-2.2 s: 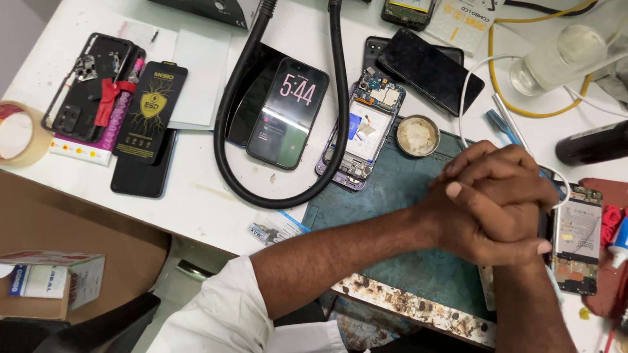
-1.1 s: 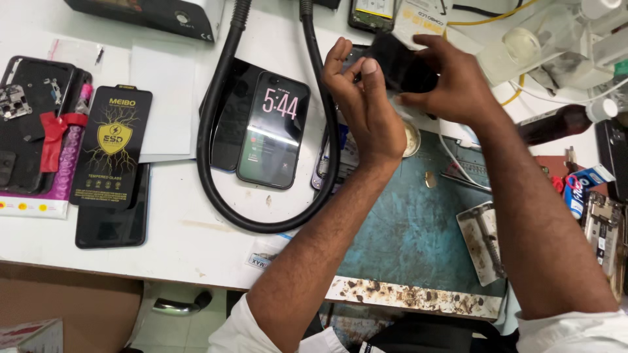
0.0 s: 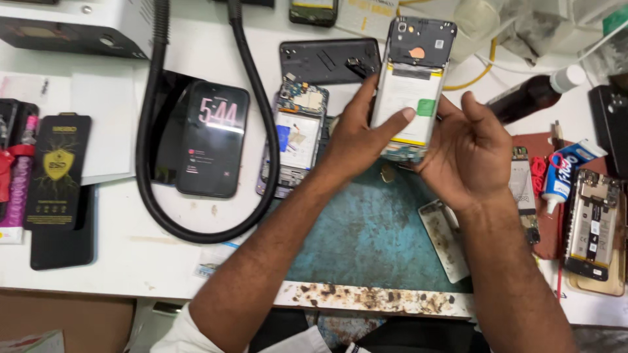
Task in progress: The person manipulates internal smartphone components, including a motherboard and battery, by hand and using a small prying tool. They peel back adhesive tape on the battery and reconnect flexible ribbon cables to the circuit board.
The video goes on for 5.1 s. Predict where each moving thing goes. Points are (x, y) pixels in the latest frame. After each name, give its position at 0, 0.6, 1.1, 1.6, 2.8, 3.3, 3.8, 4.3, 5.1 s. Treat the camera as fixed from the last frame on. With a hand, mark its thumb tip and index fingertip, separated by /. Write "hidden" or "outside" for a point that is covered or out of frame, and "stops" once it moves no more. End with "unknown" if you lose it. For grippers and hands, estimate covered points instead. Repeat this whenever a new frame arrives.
opened smartphone with white battery: (412, 90) (392, 71) (402, 74) (403, 78) (411, 80) (412, 81) (407, 77) stops
left hand: (412, 113)/(402, 75) (390, 95)/(371, 64) (391, 94)/(374, 54) (400, 100)/(372, 47) (399, 139)/(376, 51) (399, 139)/(376, 49) (397, 136)/(368, 45) (400, 134)/(368, 45) (396, 133)/(359, 43)
right hand: (472, 93)/(402, 87) (422, 141)/(422, 97) (413, 141)/(418, 127) (418, 139)/(415, 129) (416, 137)/(420, 128) (419, 134)/(424, 126) (411, 133)/(421, 128) (415, 133)/(424, 128) (421, 130)/(434, 115)

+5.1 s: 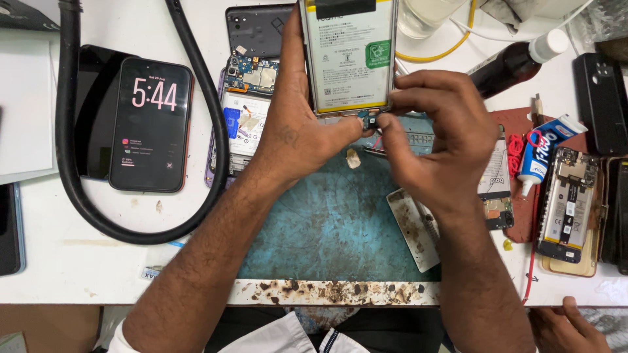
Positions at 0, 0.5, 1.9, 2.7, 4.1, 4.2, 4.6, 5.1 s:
opened smartphone with white battery: (350, 47) (361, 49) (358, 52) (358, 51) (340, 51) (339, 51) (350, 45) (375, 57)
left hand: (358, 117)/(303, 2) (358, 119)/(312, 10) (358, 123)/(313, 12) (356, 121)/(309, 12) (354, 120)/(320, 10) (355, 119)/(320, 11) (350, 119)/(302, 4) (357, 123)/(322, 19)
right hand: (386, 114)/(398, 95) (395, 112)/(404, 98) (396, 101)/(412, 92) (393, 99)/(408, 98) (398, 109)/(405, 105) (403, 109)/(408, 102) (381, 120)/(380, 74) (379, 123)/(382, 91)

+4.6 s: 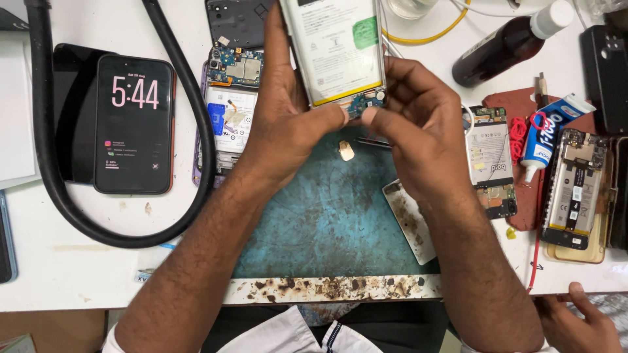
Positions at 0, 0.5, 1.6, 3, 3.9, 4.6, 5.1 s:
opened smartphone with white battery: (336, 33) (362, 45) (350, 39) (363, 58) (383, 76) stops
left hand: (339, 113)/outside (346, 117)/(302, 7) (346, 112)/outside (362, 135)/(318, 4) (361, 142)/(350, 23) (358, 139)/(347, 17) (358, 142)/(355, 27)
right hand: (371, 113)/(368, 63) (370, 115)/(372, 82) (375, 108)/(372, 83) (436, 73)/(417, 76) (430, 73)/(415, 80) (426, 73)/(411, 81) (427, 78)/(413, 84)

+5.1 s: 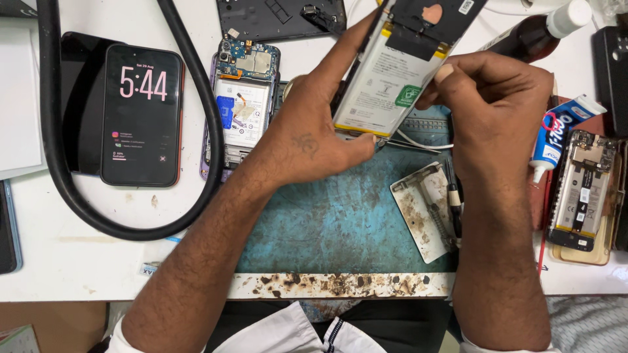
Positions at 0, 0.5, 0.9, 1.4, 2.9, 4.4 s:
opened smartphone with white battery: (402, 67) (377, 45) (363, 37) (361, 33) (500, 132) (354, 17)
black plastic speaker cover: (318, 17) (318, 17) hidden hidden (282, 7) (328, 248)
left hand: (371, 136)/(375, 13) (365, 120)/outside (361, 117)/outside (364, 113)/outside (431, 227)/(477, 94) (375, 111)/outside
right hand: (446, 71)/(431, 76) (403, 90)/(413, 70) (399, 97)/(409, 60) (400, 106)/(407, 51) (334, 35)/(323, 7) (346, 231)/(341, 211)

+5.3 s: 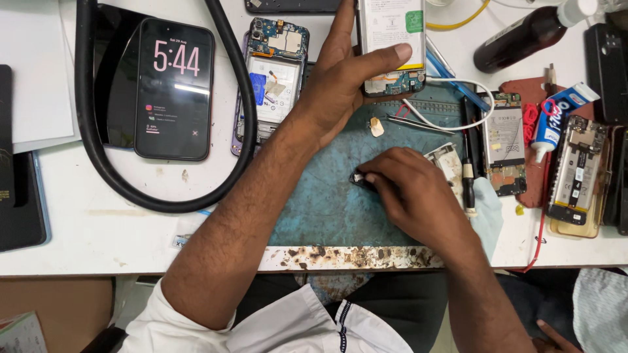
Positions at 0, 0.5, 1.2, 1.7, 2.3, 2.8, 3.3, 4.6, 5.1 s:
opened smartphone with white battery: (391, 20) (386, 21) (387, 10) outside outside outside outside (393, 8) outside
black plastic speaker cover: (365, 180) (359, 183) (406, 161) (442, 68) (367, 114) (357, 126) (367, 111) (372, 95) (379, 119)
left hand: (398, 54)/outside (386, 36)/outside (376, 14)/outside outside (361, 3)/outside outside outside (344, 6)/outside outside
right hand: (370, 182)/(365, 171) (359, 196)/(360, 177) (412, 146)/(402, 155) (456, 44)/(442, 48) (394, 87)/(396, 74) (371, 139)/(362, 116) (377, 115)/(370, 101) (391, 96)/(393, 86) (370, 171)/(353, 157)

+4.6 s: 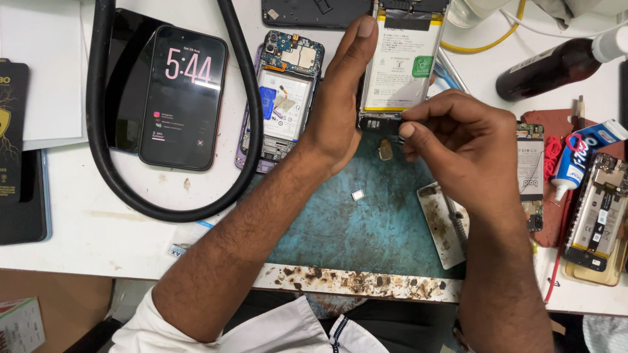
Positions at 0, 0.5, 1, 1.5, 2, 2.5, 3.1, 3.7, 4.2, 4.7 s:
opened smartphone with white battery: (402, 57) (371, 35) (373, 37) (384, 51) (395, 62) stops
black plastic speaker cover: (383, 125) (388, 150) (394, 174) (431, 151) (477, 123) (473, 119) (477, 90) (437, 95) (440, 90) (451, 96)
small silver rectangular speaker: (357, 195) (357, 195) (363, 177) (377, 130) (431, 101) (429, 98) (418, 84) hidden hidden hidden
left hand: (358, 36)/(399, 22) (329, 16)/outside (329, 14)/outside (348, 23)/(387, 20) (403, 59)/outside (421, 100)/(417, 96) (412, 86)/(407, 84) (415, 92)/(419, 89) (414, 86)/(422, 91) (421, 100)/(423, 89)
right hand: (403, 128)/(406, 117) (375, 201)/(359, 184) (370, 182)/(372, 172) (382, 136)/(390, 129) (435, 106)/(445, 99) (430, 104)/(441, 96) (489, 79)/(499, 47) (458, 89)/(473, 79) (457, 84)/(476, 81) (437, 101)/(448, 84)

